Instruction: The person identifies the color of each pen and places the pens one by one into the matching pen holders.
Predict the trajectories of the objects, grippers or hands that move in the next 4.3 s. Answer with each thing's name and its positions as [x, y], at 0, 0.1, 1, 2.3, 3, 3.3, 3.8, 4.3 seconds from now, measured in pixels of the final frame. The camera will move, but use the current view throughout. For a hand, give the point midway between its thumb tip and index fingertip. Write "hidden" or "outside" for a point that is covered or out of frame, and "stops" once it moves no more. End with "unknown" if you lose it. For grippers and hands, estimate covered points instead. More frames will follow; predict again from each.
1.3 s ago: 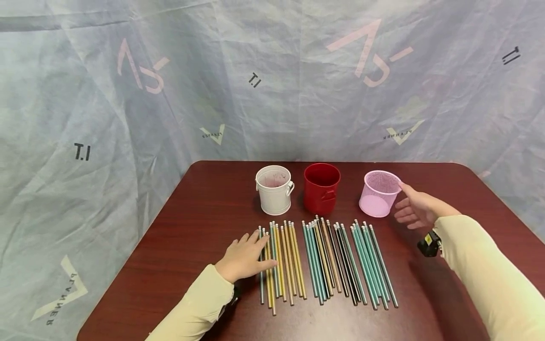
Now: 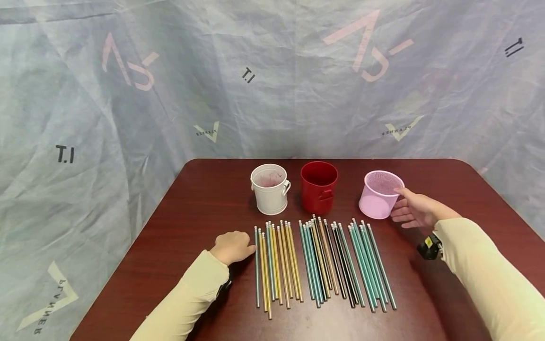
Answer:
teal pencil: [257, 267] [257, 267] [257, 267] [247, 186] [280, 152] [298, 163] [306, 177] [308, 180]
left hand: [251, 251] [251, 250] [254, 243] [242, 175] [268, 143] [290, 156] [299, 167] [301, 173]

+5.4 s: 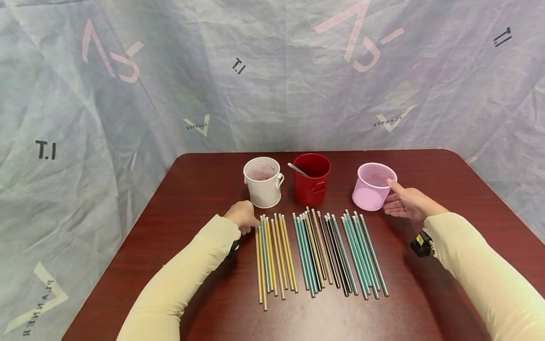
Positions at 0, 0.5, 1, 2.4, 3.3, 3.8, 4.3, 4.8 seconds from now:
yellow pencil: [259, 264] [258, 266] [253, 238] [236, 152] [250, 177] stops
left hand: [256, 227] [255, 234] [258, 208] [218, 135] [241, 168] [245, 183] [255, 240] [258, 240]

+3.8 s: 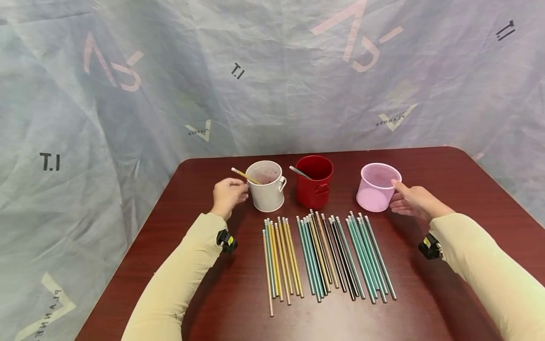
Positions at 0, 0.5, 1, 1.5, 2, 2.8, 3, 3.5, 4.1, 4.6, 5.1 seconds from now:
yellow pencil: [267, 273] [267, 273] [269, 273] [263, 275] [253, 225] [216, 140] [222, 143] [239, 169] [243, 179] stops
left hand: [247, 187] [258, 244] [261, 245] [262, 245] [257, 193] [196, 122] [205, 126] [232, 151] [246, 173] [244, 174] [264, 220]

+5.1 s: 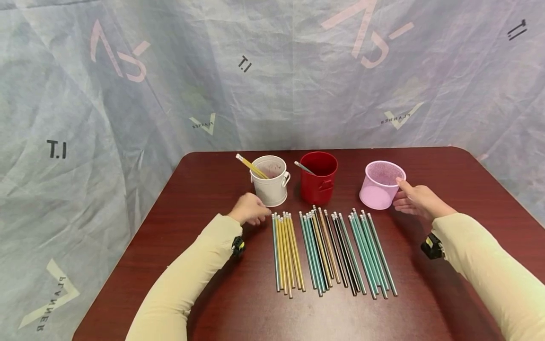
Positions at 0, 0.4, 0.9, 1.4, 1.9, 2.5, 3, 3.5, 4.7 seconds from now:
teal pencil: [275, 252] [275, 252] [274, 256] [273, 254] [262, 238] [269, 181] [274, 144] [293, 133] [312, 170]
left hand: [267, 215] [272, 234] [273, 236] [272, 236] [274, 216] [261, 165] [260, 128] [289, 125] [311, 164]

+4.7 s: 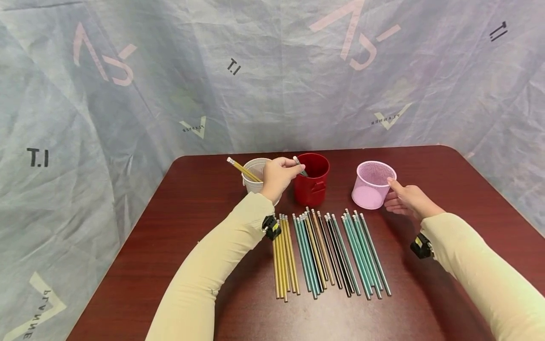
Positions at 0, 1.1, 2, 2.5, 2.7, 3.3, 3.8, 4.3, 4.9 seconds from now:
yellow pencil: [276, 260] [276, 260] [276, 260] [276, 259] [275, 258] [270, 233] [271, 205] [253, 166] [236, 148]
left hand: [302, 165] [301, 173] [269, 237] [271, 240] [271, 238] [280, 219] [271, 188] [248, 157] [231, 143]

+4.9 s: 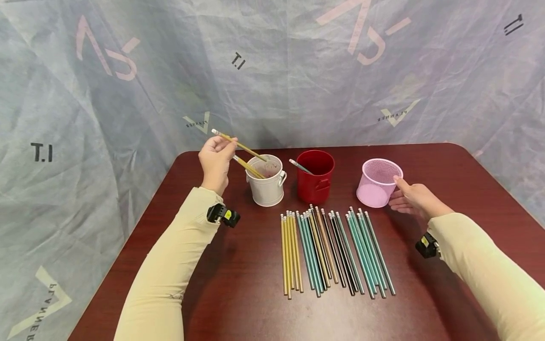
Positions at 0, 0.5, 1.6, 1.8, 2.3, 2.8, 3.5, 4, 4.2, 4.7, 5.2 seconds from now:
yellow pencil: [239, 145] [246, 164] [253, 169] stops
yellow pencil: [284, 255] [284, 255] [284, 255] [284, 255] [284, 255] [284, 255] [273, 254] [270, 224] [252, 205] [255, 152] [250, 146]
left hand: [234, 140] [242, 152] [245, 172] [244, 178] [272, 218] [281, 237] [278, 240] [281, 213] [267, 190] [259, 144] [248, 137]

